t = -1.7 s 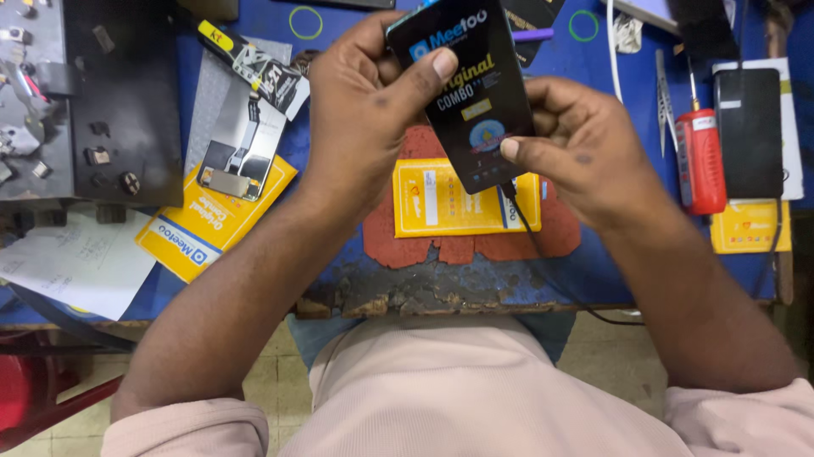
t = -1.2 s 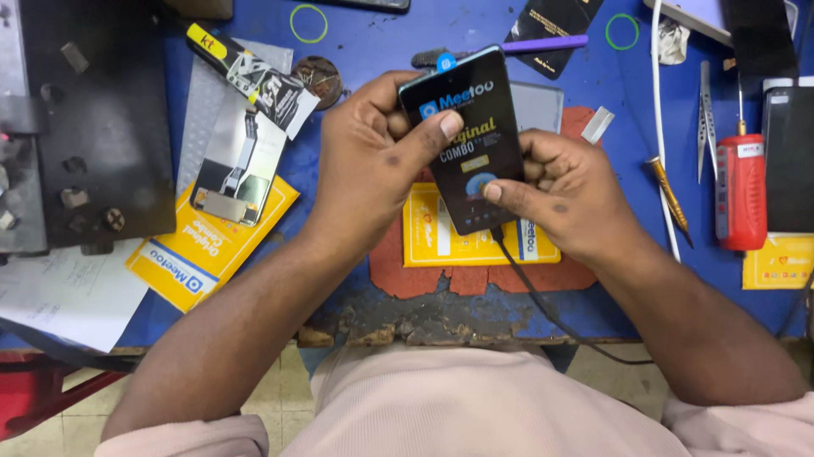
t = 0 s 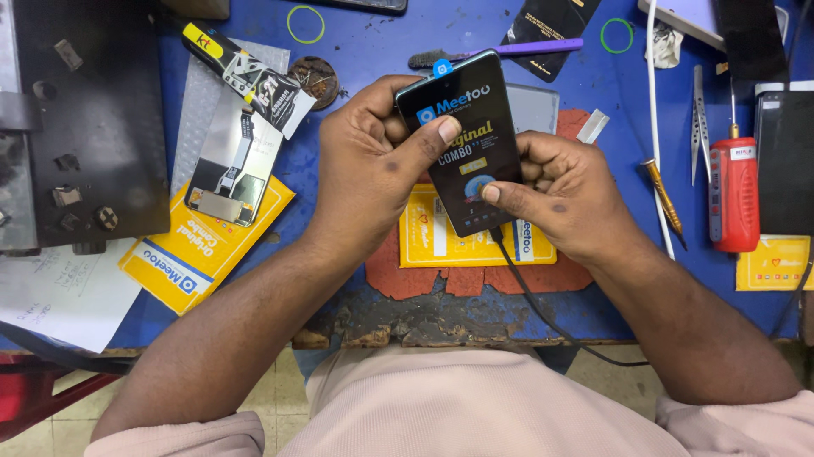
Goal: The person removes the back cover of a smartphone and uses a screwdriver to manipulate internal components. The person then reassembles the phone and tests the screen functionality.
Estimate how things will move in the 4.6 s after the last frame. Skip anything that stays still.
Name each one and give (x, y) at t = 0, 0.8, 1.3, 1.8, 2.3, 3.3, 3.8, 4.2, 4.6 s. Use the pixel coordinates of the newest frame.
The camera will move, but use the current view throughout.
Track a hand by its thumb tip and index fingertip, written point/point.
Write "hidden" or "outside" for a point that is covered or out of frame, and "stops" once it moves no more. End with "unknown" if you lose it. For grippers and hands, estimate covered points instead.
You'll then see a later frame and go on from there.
smartphone with printed screen film: (462, 143) (461, 145) (460, 145) (464, 149) (462, 153) (482, 173) (487, 172) (493, 167) (493, 168)
left hand: (449, 126)/(444, 91) (448, 128)/(443, 92) (449, 128)/(444, 93) (451, 131)/(443, 103) (449, 128)/(442, 106) (470, 156)/(464, 130) (472, 155)/(467, 132) (470, 164)/(461, 134) (471, 162)/(464, 140)
right hand: (487, 190)/(478, 166) (487, 192)/(479, 166) (487, 193)/(478, 167) (488, 196)/(483, 171) (490, 198)/(483, 173) (514, 175)/(527, 141) (513, 171)/(527, 148) (519, 167)/(531, 141) (521, 166)/(533, 140)

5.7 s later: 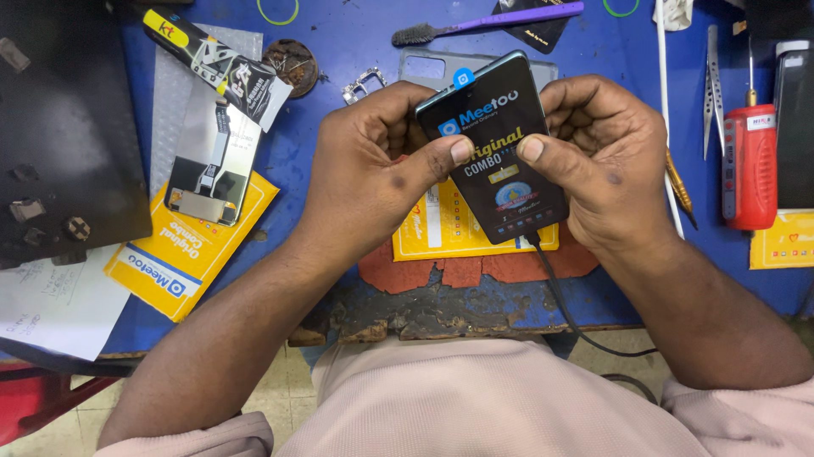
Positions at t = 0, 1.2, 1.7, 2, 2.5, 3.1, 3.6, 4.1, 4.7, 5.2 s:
left hand: (467, 146)/(462, 119) (465, 146)/(461, 119) (468, 148)/(461, 122) (466, 149)/(462, 121) (468, 150)/(463, 122) (466, 151)/(460, 135) (479, 162)/(474, 145) stops

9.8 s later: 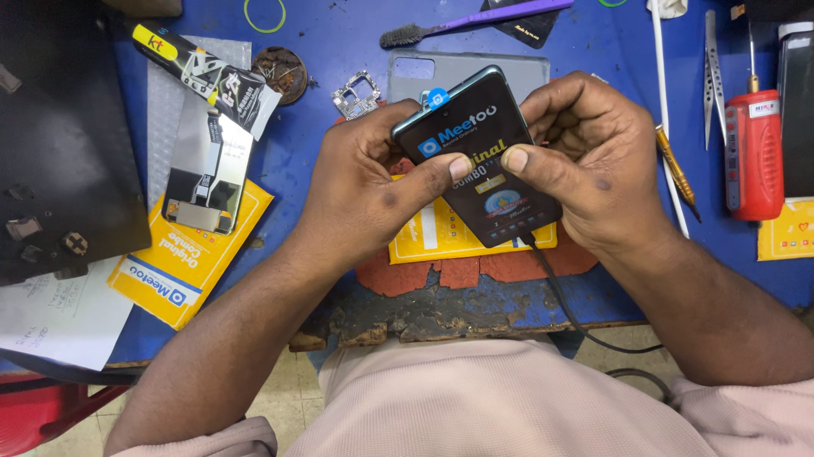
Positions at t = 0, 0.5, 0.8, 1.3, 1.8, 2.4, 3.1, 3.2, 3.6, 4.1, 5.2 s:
left hand: (463, 166)/(458, 148) (463, 166)/(456, 150) (464, 167)/(457, 150) (464, 168)/(457, 151) (464, 170)/(457, 153) (463, 169)/(457, 153) (460, 167)/(453, 154) (461, 166)/(453, 152) (459, 164)/(449, 151) (448, 156)/(442, 134) (451, 148)/(422, 105)
right hand: (511, 154)/(526, 127) (512, 153)/(527, 127) (511, 154)/(526, 127) (510, 154)/(525, 128) (510, 155)/(525, 128) (511, 155)/(527, 129) (517, 154)/(527, 124) (523, 149)/(529, 123) (545, 142)/(528, 122) (549, 155)/(490, 121) (551, 158)/(494, 122)

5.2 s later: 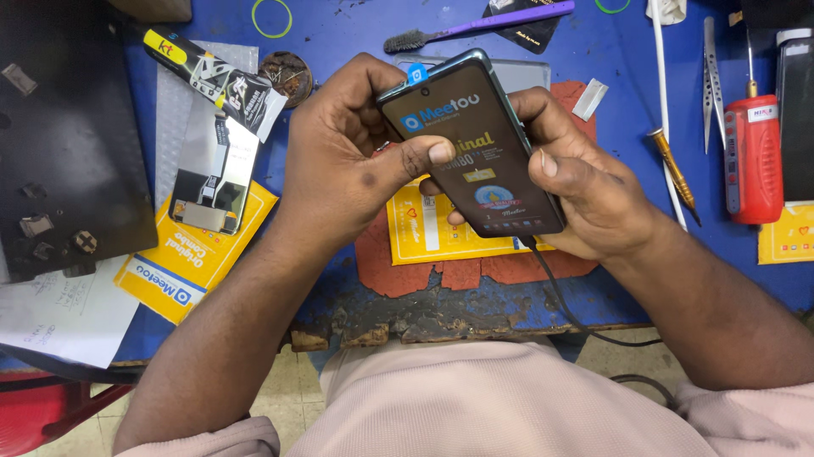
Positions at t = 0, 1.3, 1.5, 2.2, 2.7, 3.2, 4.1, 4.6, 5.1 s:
smartphone with printed screen film: (472, 146) (469, 150) (469, 143) (467, 143) (459, 152) (457, 153) (485, 127) stops
left hand: (448, 147)/(420, 105) (446, 149)/(422, 106) (449, 145)/(424, 79) (405, 125)/(420, 50) (405, 119)/(427, 78) (404, 122)/(425, 83) (376, 88)/(407, 89) stops
right hand: (545, 156)/(490, 123) (534, 172)/(502, 137) (526, 177)/(506, 141) (458, 199)/(451, 160) (451, 205)/(461, 165) (449, 210)/(438, 173) (560, 131)/(511, 110) stops

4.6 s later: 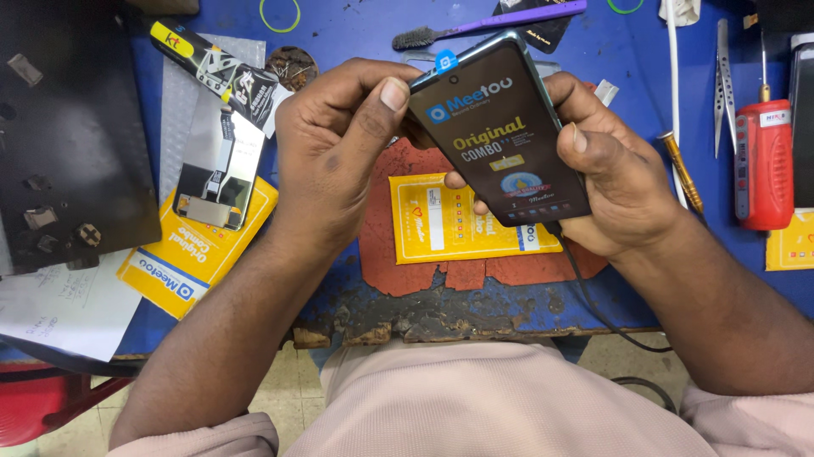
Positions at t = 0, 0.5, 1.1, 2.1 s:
left hand: (395, 89)/(420, 91) (395, 88)/(421, 89) (397, 94)/(412, 102) (379, 88)/(402, 96)

